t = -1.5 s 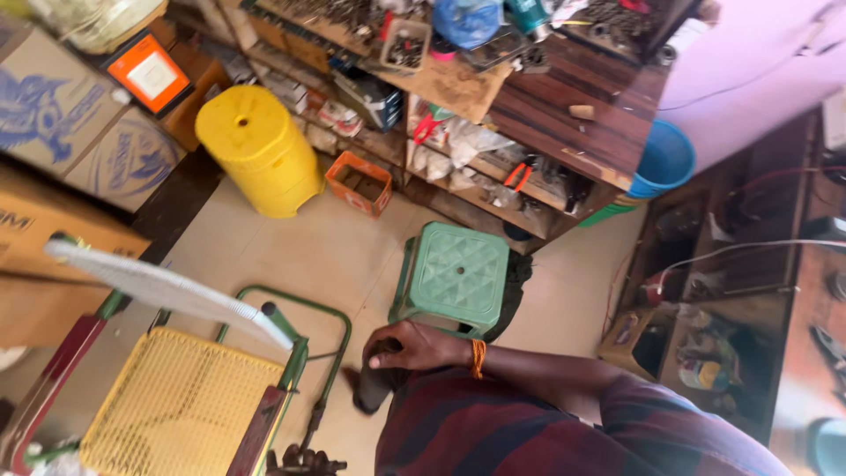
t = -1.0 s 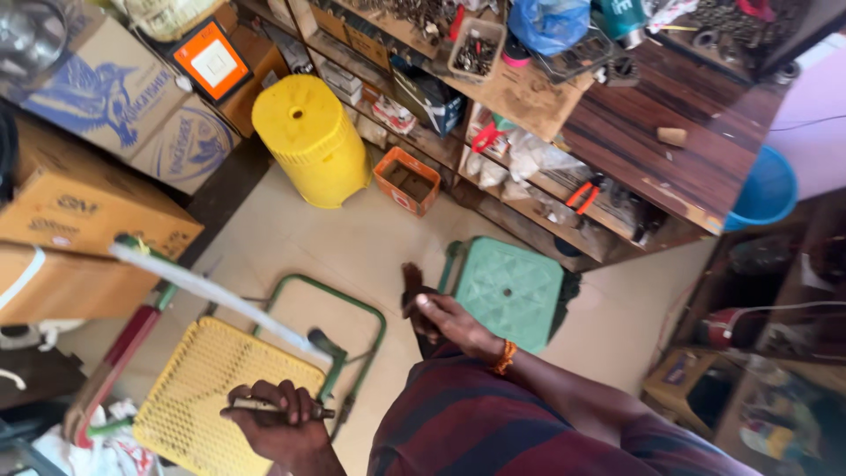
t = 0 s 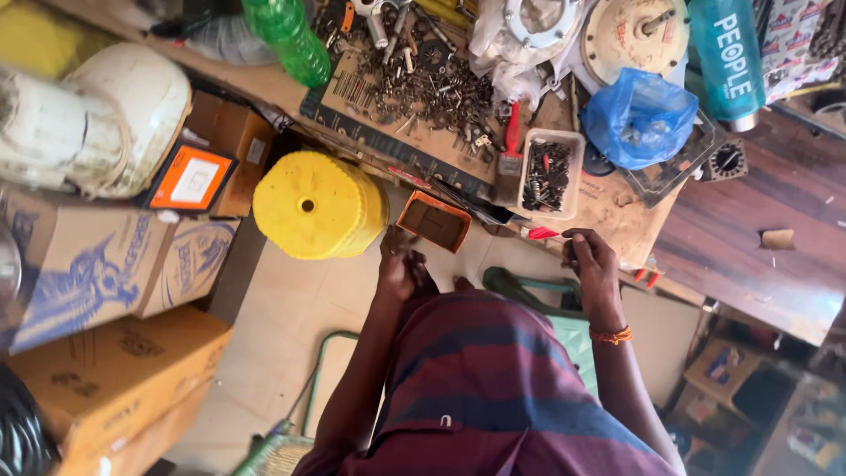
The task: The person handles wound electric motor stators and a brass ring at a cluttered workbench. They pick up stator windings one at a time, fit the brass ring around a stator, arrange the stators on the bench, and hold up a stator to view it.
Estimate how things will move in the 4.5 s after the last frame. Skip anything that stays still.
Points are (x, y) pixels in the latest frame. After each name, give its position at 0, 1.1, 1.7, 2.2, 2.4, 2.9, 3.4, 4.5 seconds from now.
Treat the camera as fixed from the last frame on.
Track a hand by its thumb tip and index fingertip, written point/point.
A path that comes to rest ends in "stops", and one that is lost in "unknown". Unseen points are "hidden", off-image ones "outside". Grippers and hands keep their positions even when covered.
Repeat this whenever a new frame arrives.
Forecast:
steel motor shaft: (400, 246) (411, 179) (429, 197) (453, 195) (467, 191) (467, 196) (450, 204) (456, 193)
left hand: (399, 233)/(398, 224) (427, 167)/(424, 181) (444, 187)/(442, 193) (459, 197)/(459, 180) (475, 193)/(472, 169) (464, 188)/(467, 182) (442, 200)/(444, 195) (451, 189)/(458, 189)
right hand: (576, 236)/(563, 237) (618, 187)/(605, 184) (589, 206)/(578, 197) (617, 230)/(609, 222) (648, 232)/(637, 232) (786, 102)/(760, 113) outside (814, 63)/(835, 56)

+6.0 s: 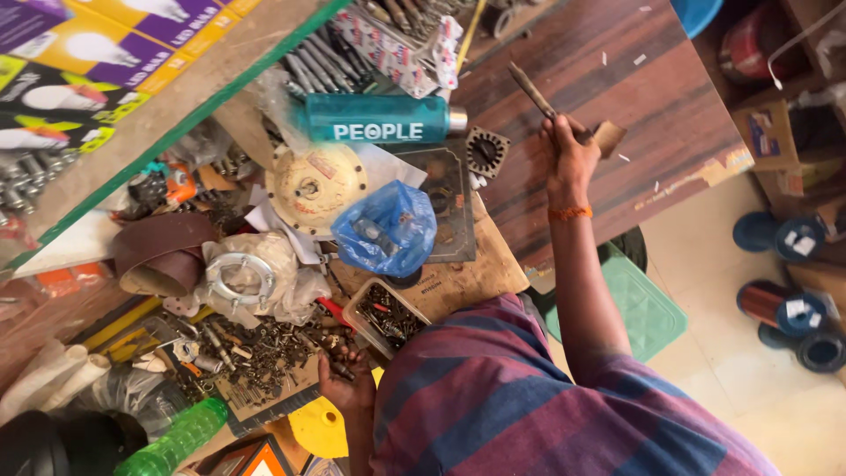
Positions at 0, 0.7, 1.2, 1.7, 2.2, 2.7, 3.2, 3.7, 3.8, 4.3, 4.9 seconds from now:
steel motor shaft: (338, 365) (334, 367) (330, 352) (366, 351) (379, 378) (402, 451) (487, 466) outside outside outside outside
dark metal shaft: (539, 98) (443, 21) hidden hidden hidden hidden hidden hidden hidden hidden hidden
left hand: (320, 355)/(330, 349) (317, 359)/(322, 346) (316, 358)/(335, 336) (368, 362)/(365, 334) (378, 390)/(384, 365) (396, 449)/(400, 419) (462, 460)/(483, 447) (686, 464)/(678, 440) (702, 444)/(698, 430) outside outside
right hand: (563, 118)/(561, 113) (435, 7)/(432, 6) (492, 163)/(495, 142) (534, 199)/(528, 188) (537, 367)/(553, 333) (554, 456)/(560, 461) (641, 460)/(624, 426) outside outside outside outside

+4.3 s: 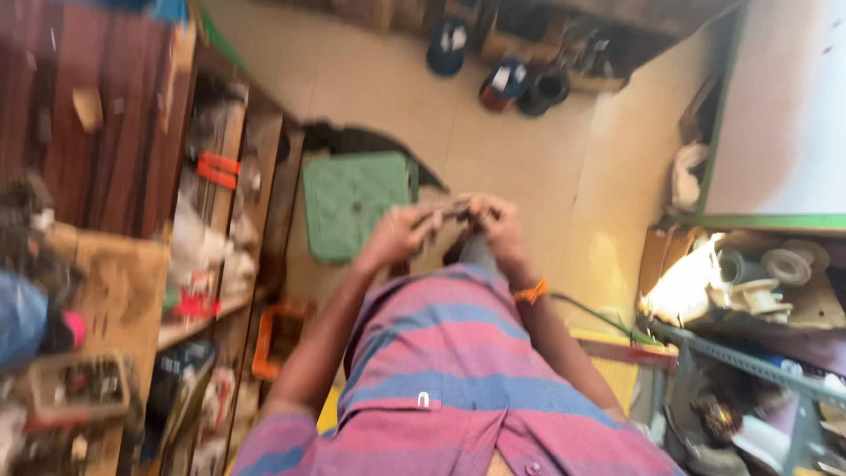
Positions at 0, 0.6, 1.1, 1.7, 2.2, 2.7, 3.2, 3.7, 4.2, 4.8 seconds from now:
steel motor shaft: (447, 213) (593, 123) (641, 82) (452, 49) outside outside (572, 10) (581, 25) (586, 24) (560, 9)
left hand: (436, 223)/(441, 214) (583, 129)/(568, 150) (635, 64)/(630, 57) (440, 18)/(456, 24) outside outside outside (574, 1)/(575, 10) outside/(581, 11) outside
right hand: (471, 202)/(462, 206) (617, 103)/(600, 106) (671, 73)/(658, 75) outside/(643, 8) outside outside outside outside unknown

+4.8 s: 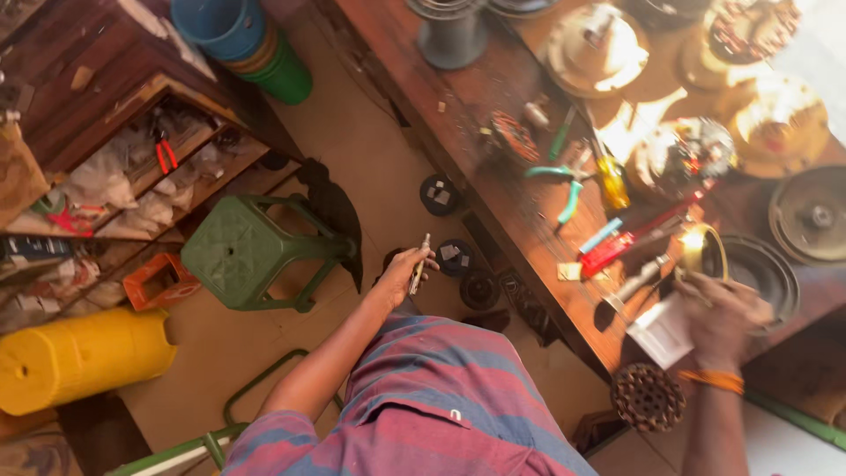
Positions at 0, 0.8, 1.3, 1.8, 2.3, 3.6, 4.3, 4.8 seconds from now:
steel motor shaft: (419, 264) (372, 114) (430, 27) outside outside (509, 113) (502, 113) (496, 113)
brass ring: (701, 262) (519, 278) (470, 251) (431, 157) (440, 82) (430, 69) stops
grey plastic spool: (449, 24) (449, 24) (475, 14) (370, 10) outside outside stops
left hand: (430, 242)/(437, 252) (385, 111)/(390, 117) (455, 29)/(452, 36) outside outside outside outside outside
right hand: (685, 285)/(688, 275) (528, 295)/(527, 288) (480, 253)/(478, 251) (412, 172)/(417, 175) (403, 88)/(411, 78) (506, 116)/(520, 118) outside outside

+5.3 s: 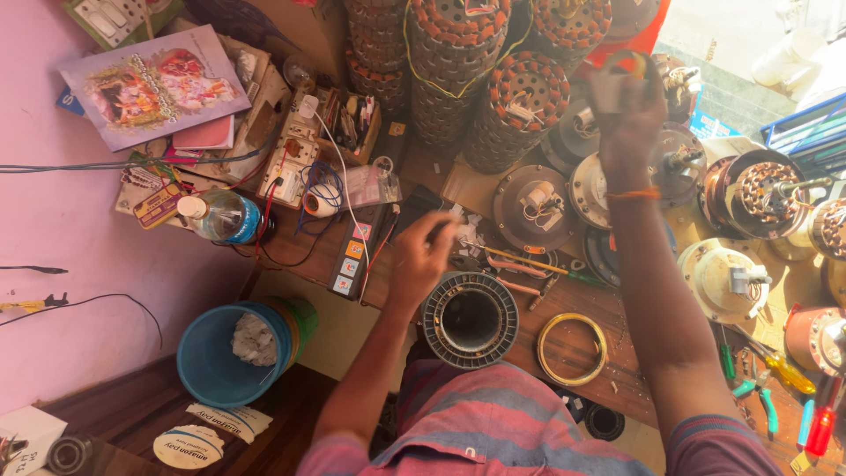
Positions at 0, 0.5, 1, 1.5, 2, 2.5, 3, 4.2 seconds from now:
yellow tape roll with small packet: (621, 77) (606, 273) (582, 276) (430, 176) (427, 167) (427, 167) (427, 167) hidden
copper-wound stator: (529, 90) (532, 98) (534, 128) (308, 367) (360, 327) (469, 328) (545, 343) (512, 375)
left hand: (454, 225)/(458, 216) (528, 145)/(538, 53) (553, 150)/(536, 129) (249, 382)/(318, 306) (311, 356)/(365, 291) (400, 328)/(455, 302) (497, 335)/(561, 313) (480, 372)/(496, 340)
right hand: (621, 85)/(633, 56) (622, 274)/(620, 257) (581, 277)/(591, 258) (424, 181)/(426, 161) (484, 182)/(483, 179) (595, 363)/(591, 357) (616, 447)/(605, 440) (539, 377)/(543, 360)

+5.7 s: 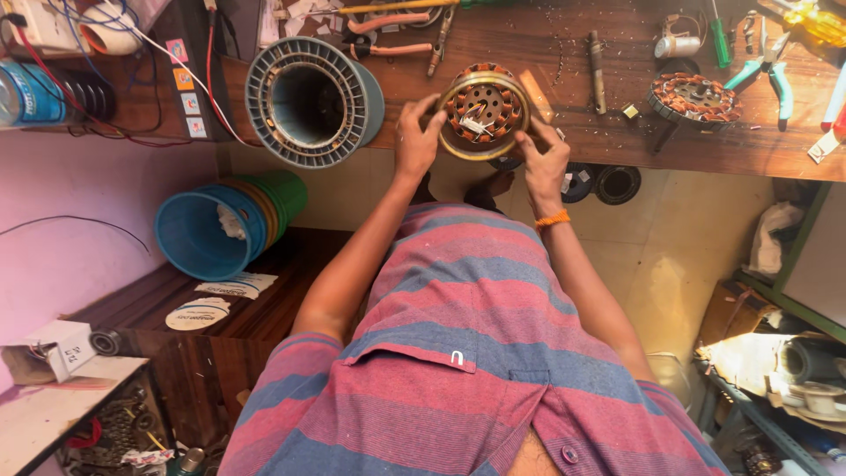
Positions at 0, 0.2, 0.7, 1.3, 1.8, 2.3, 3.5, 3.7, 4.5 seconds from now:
brass ring: (484, 116) (486, 105) (485, 102) (477, 101) (485, 103) (486, 95) (496, 103) (492, 91) (493, 91)
left hand: (447, 109)/(441, 88) (454, 90)/(447, 71) (452, 83)/(446, 69) (468, 126)/(468, 124) (466, 133)/(439, 109) (456, 137)/(458, 65) (460, 94)/(457, 68) (460, 76)/(458, 51) (457, 70)/(448, 52)
right hand: (513, 122)/(522, 106) (518, 111)/(530, 91) (519, 108)/(530, 92) (490, 59)/(499, 19) (520, 53)/(506, 28) (518, 143)/(520, 68) (528, 105)/(540, 82) (525, 90)/(543, 70) (540, 89)/(552, 78)

